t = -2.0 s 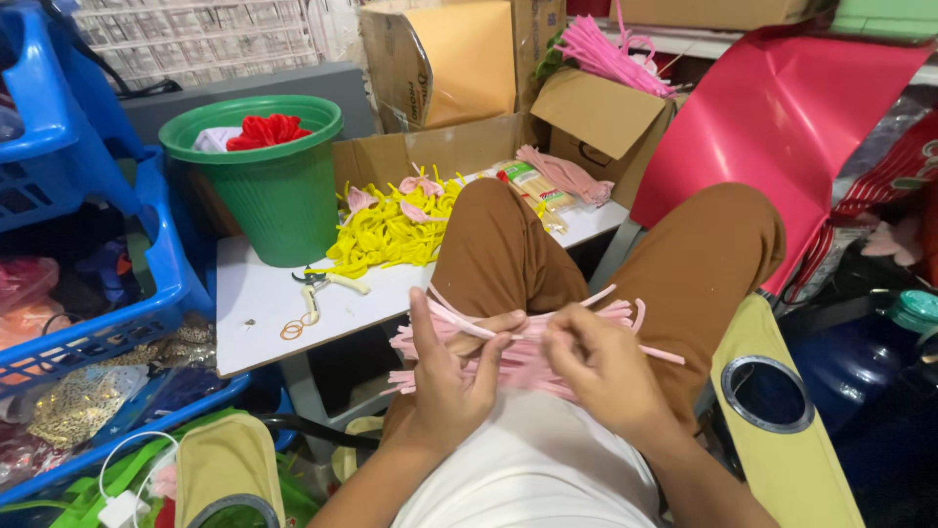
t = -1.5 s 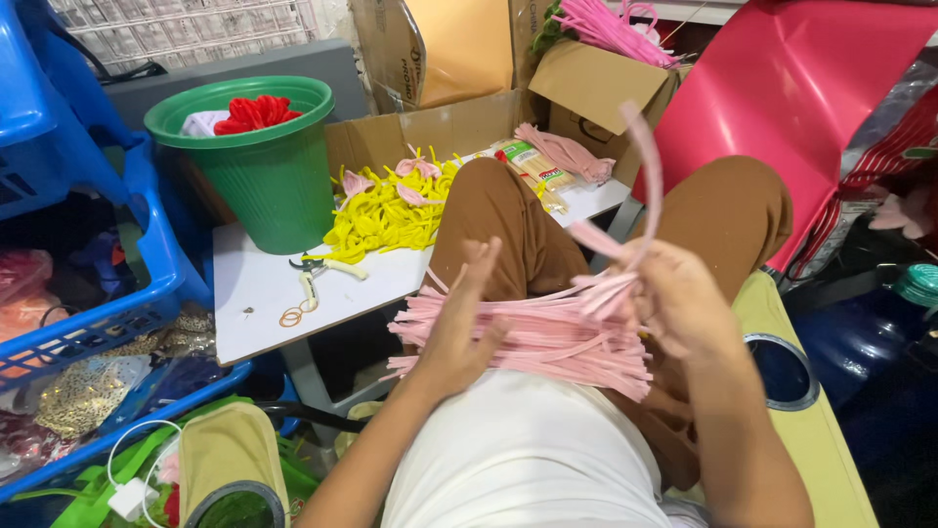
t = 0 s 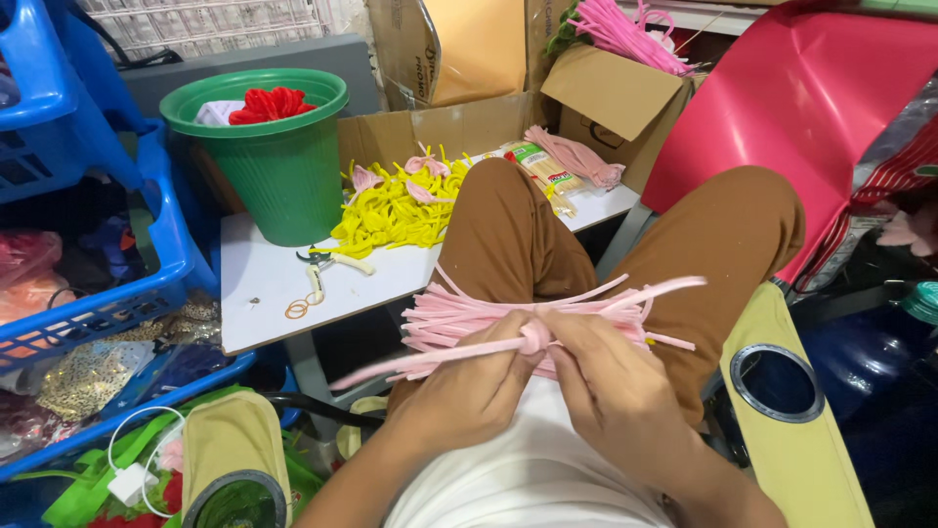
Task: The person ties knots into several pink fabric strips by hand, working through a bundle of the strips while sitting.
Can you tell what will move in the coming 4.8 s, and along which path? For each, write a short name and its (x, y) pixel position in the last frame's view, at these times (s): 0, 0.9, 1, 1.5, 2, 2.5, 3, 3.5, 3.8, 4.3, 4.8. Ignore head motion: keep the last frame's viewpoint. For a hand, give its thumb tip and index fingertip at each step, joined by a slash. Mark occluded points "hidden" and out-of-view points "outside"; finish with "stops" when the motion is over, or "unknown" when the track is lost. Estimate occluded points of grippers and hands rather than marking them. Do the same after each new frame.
pink pipe cleaner strips twisted together: (533, 339) (539, 337) (539, 337) (532, 358) (497, 314) (498, 288) (537, 358) (518, 344) (521, 348) (443, 310) (422, 351)
left hand: (538, 343)/(543, 354) (531, 330)/(554, 291) (533, 333)/(554, 312) (539, 355)/(540, 347) (504, 303)/(511, 298) (434, 260)/(427, 239) (439, 256)/(463, 227) (490, 288)/(531, 269) (501, 297)/(541, 271) (360, 256)/(399, 275) (324, 259)/(361, 269)
right hand: (560, 347)/(542, 319) (558, 331)/(552, 328) (559, 331)/(554, 332) (551, 333)/(549, 348) (588, 285)/(585, 280) (634, 232)/(632, 237) (579, 249)/(570, 240) (514, 302)/(514, 299) (512, 303)/(510, 305) (477, 318)/(448, 294) (440, 354)/(444, 389)

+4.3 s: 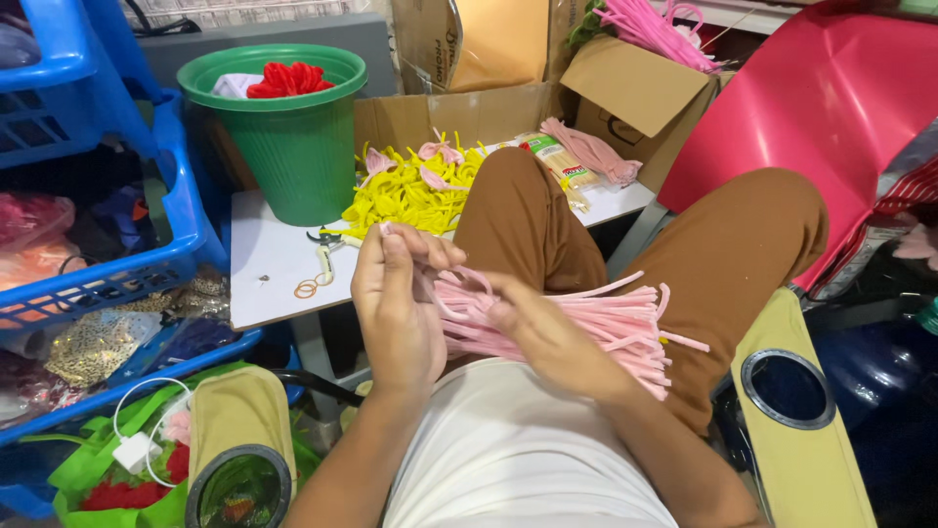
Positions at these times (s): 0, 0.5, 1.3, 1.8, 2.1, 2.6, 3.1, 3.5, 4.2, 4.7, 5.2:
pink pipe cleaner strips twisted together: (462, 293) (438, 334) (446, 341) (438, 356) (430, 353) (492, 289) (533, 275) (530, 305) (539, 350) (538, 353) (520, 319)
left hand: (384, 234)/(421, 255) (348, 236)/(384, 247) (352, 243)/(384, 261) (331, 248)/(363, 264) (320, 246)/(353, 262) (406, 231)/(427, 173) (527, 288)/(527, 310) (499, 322)/(496, 344) (508, 351)/(503, 364) (527, 346)/(513, 381) (499, 320)/(484, 355)
right hand: (494, 304)/(465, 279) (454, 338)/(456, 372) (450, 353)/(447, 370) (446, 364)/(438, 386) (444, 366)/(447, 391) (495, 316)/(473, 344) (553, 296)/(561, 243) (522, 319)/(508, 312) (528, 349)/(551, 365) (535, 346)/(545, 353) (583, 324)/(560, 326)

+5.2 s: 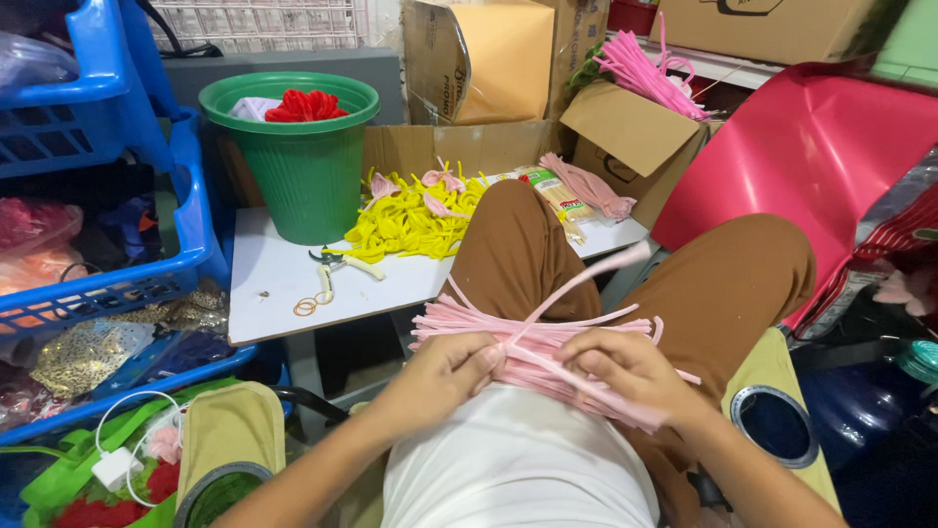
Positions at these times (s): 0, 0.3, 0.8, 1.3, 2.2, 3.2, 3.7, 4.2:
pink pipe cleaner strips twisted together: (520, 349) (534, 402) (540, 403) (540, 329) (515, 326) (525, 325) (534, 318) (539, 324)
left hand: (501, 349)/(484, 384) (530, 403)/(525, 430) (514, 406)/(515, 430) (529, 340)/(534, 352) (537, 348)/(557, 319) (480, 332)/(515, 286) (538, 330)/(527, 366) (538, 330)/(566, 312)
right hand: (582, 357)/(559, 358) (560, 399)/(536, 384) (558, 392)/(546, 401) (552, 337)/(548, 340) (523, 360)/(513, 390) (542, 350)/(555, 381) (540, 351)/(526, 363) (537, 356)/(526, 305)

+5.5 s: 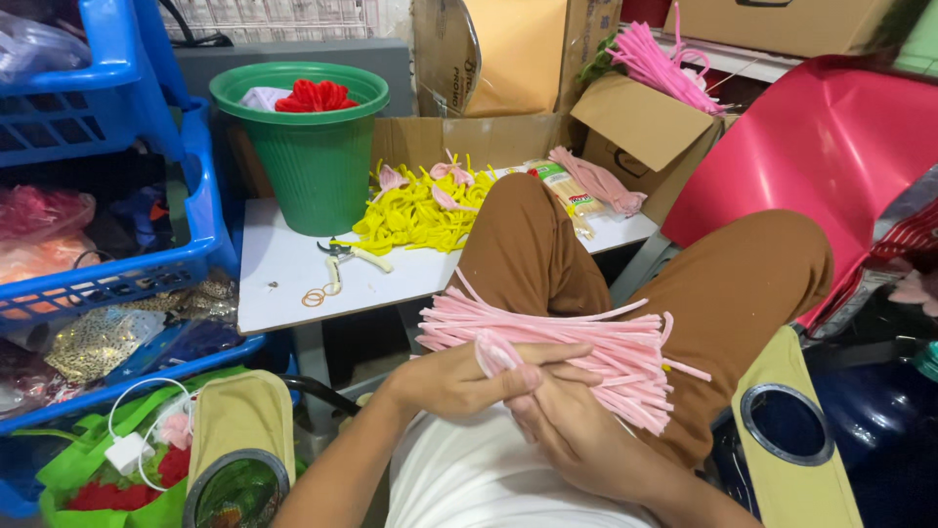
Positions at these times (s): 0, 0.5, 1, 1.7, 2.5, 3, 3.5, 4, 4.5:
pink pipe cleaner strips twisted together: (501, 361) (506, 347) (498, 351) (477, 328) (537, 324) (535, 332) (544, 348) (553, 353) (537, 302)
left hand: (536, 374)/(589, 354) (517, 342)/(567, 289) (536, 377)/(574, 335) (517, 322)/(560, 271) (534, 319)/(537, 351) (522, 340)/(528, 368) (528, 359)/(532, 385) (523, 370)/(546, 364) (528, 303)/(534, 332)
right hand: (522, 398)/(527, 423) (523, 377)/(531, 408) (531, 368)/(524, 404) (532, 359)/(541, 369) (611, 284)/(590, 262) (599, 311)/(618, 272) (555, 333)/(557, 339) (541, 340)/(556, 349) (561, 298)/(559, 312)

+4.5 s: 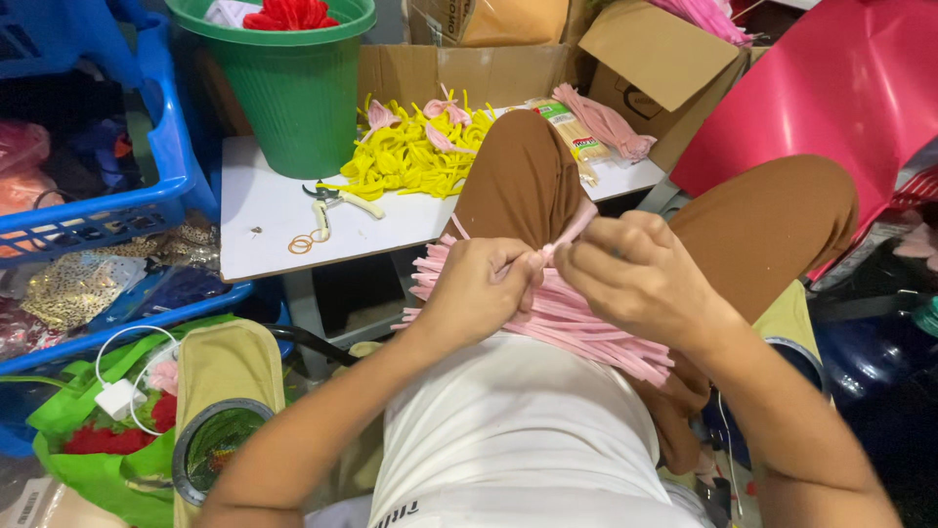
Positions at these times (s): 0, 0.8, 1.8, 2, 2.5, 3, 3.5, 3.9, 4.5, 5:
pink pipe cleaner strips twisted together: (547, 255) (574, 284) (581, 302) (583, 313) (602, 435) (580, 303) (565, 286) (562, 301) (537, 280) (534, 309)
left hand: (536, 255)/(541, 287) (553, 289)/(554, 299) (543, 306)/(538, 310) (558, 312)/(543, 323) (601, 437)/(581, 400) (565, 309)/(550, 333) (552, 295)/(554, 311) (555, 299)/(539, 326) (549, 268)/(575, 240) (555, 299)/(585, 272)
right hand: (575, 251)/(571, 266) (579, 292)/(577, 315) (592, 307)/(595, 308) (591, 325)/(584, 337) (609, 431)/(611, 441) (587, 308)/(586, 286) (569, 286)/(574, 292) (556, 313)/(554, 295) (598, 328)/(554, 332) (530, 335)/(545, 363)

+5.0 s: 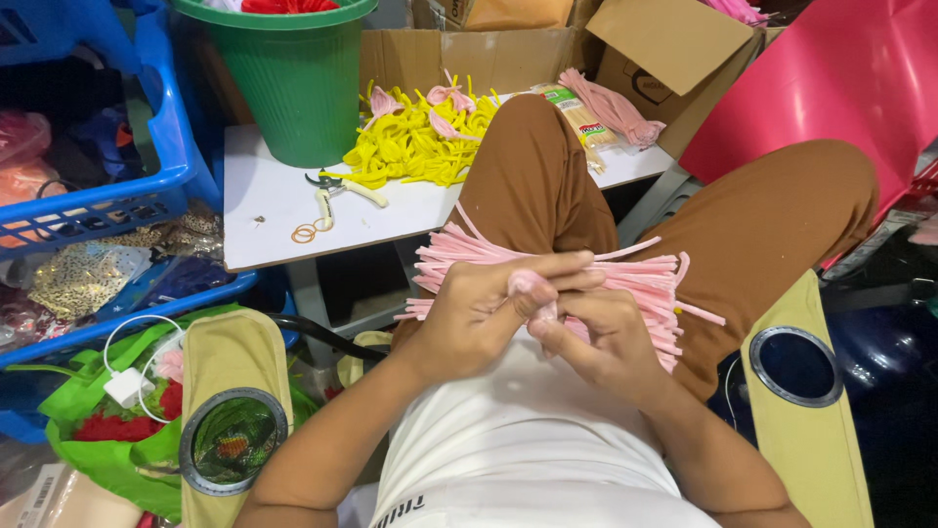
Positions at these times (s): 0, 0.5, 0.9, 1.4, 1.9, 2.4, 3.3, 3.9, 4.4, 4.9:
pink pipe cleaner strips twisted together: (538, 296) (540, 343) (560, 318) (533, 319) (503, 367) (544, 293) (574, 294) (584, 272) (570, 288) (567, 304)
left hand: (559, 285)/(590, 258) (540, 325)/(581, 307) (559, 326)/(604, 310) (545, 332)/(529, 353) (530, 362)/(511, 395) (535, 302)/(534, 333) (579, 319)/(545, 353) (567, 282)/(557, 326) (575, 329)/(562, 366) (568, 337)/(546, 372)
right hand: (533, 322)/(549, 350) (534, 359)/(541, 377) (539, 354)/(535, 347) (555, 322)/(547, 305) (543, 351)/(560, 349) (560, 294)/(550, 281) (593, 275)/(584, 296) (582, 270)/(572, 266) (567, 267)/(558, 276) (563, 298)/(551, 295)

